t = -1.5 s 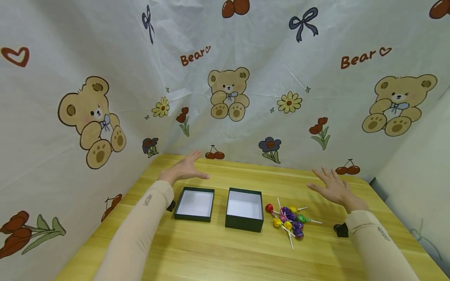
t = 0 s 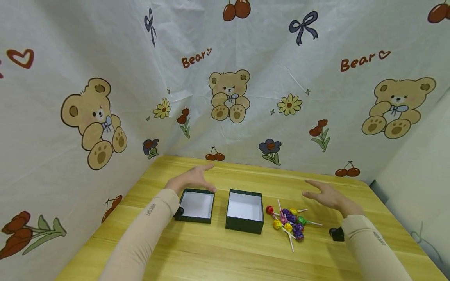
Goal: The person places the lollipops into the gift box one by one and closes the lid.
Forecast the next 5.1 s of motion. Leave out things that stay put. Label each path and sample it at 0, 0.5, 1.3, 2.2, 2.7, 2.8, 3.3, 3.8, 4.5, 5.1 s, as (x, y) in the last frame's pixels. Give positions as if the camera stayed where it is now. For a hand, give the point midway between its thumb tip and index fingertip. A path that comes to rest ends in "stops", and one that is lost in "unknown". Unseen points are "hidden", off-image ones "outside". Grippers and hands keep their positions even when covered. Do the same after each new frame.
left hand: (218, 178) (222, 183) (226, 189) (230, 195) (233, 199) (232, 200) (234, 201) (235, 203) unknown
right hand: (307, 188) (307, 190) (303, 195) (303, 201) (301, 206) (300, 206) (298, 209) (297, 212) stops

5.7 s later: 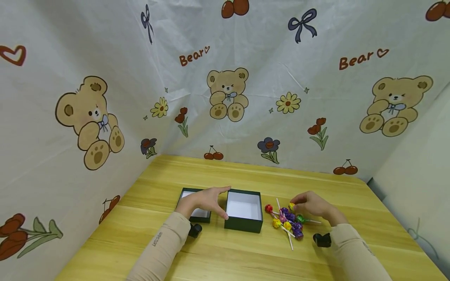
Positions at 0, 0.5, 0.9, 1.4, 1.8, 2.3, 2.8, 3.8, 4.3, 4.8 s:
yellow lollipop: (292, 206) (289, 199) (284, 197) (277, 196) (271, 194) (265, 192) (260, 192) (248, 197) (241, 200) (237, 202)
right hand: (295, 208) (291, 200) (286, 197) (280, 196) (273, 195) (268, 193) (262, 193) (250, 199) (243, 201) (239, 205)

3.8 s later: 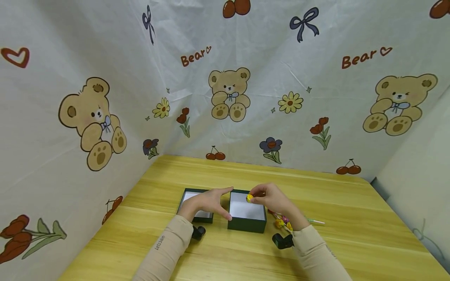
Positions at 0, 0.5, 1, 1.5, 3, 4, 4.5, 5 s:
yellow lollipop: (250, 197) (244, 200) (239, 202) (236, 208) (234, 215) stops
right hand: (253, 199) (246, 202) (241, 205) (238, 210) (243, 203) (271, 197) (274, 204) (274, 208)

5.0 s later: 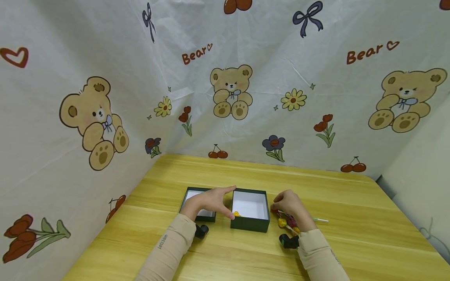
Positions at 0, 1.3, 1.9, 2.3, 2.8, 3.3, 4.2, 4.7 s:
red lollipop: (274, 208) (267, 192) (257, 191) (250, 192) (244, 195) (240, 199) (237, 207) (236, 209)
right hand: (277, 207) (268, 192) (259, 191) (252, 193) (245, 196) (242, 199) (239, 206) (238, 209)

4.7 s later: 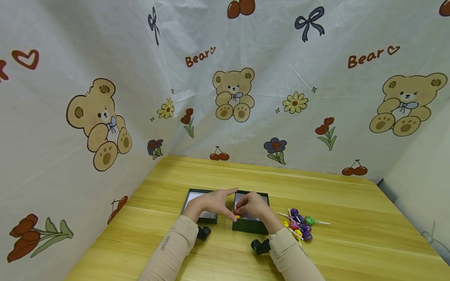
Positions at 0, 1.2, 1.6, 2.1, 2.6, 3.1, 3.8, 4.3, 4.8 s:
right hand: (240, 211) (240, 214) (243, 207) (254, 198) (267, 195) (288, 197) (298, 209) stops

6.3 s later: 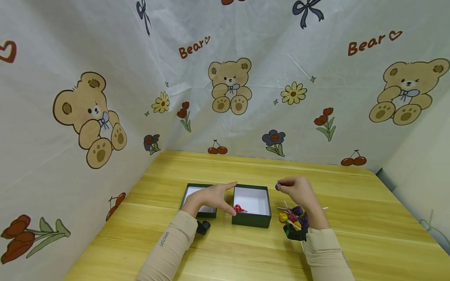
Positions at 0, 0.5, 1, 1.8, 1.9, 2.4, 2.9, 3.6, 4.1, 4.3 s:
purple lollipop: (278, 187) (270, 185) (261, 187) (245, 193) (243, 194) (241, 196) (239, 199) stops
right hand: (281, 186) (274, 184) (264, 187) (247, 194) (246, 194) (244, 196) (241, 199) stops

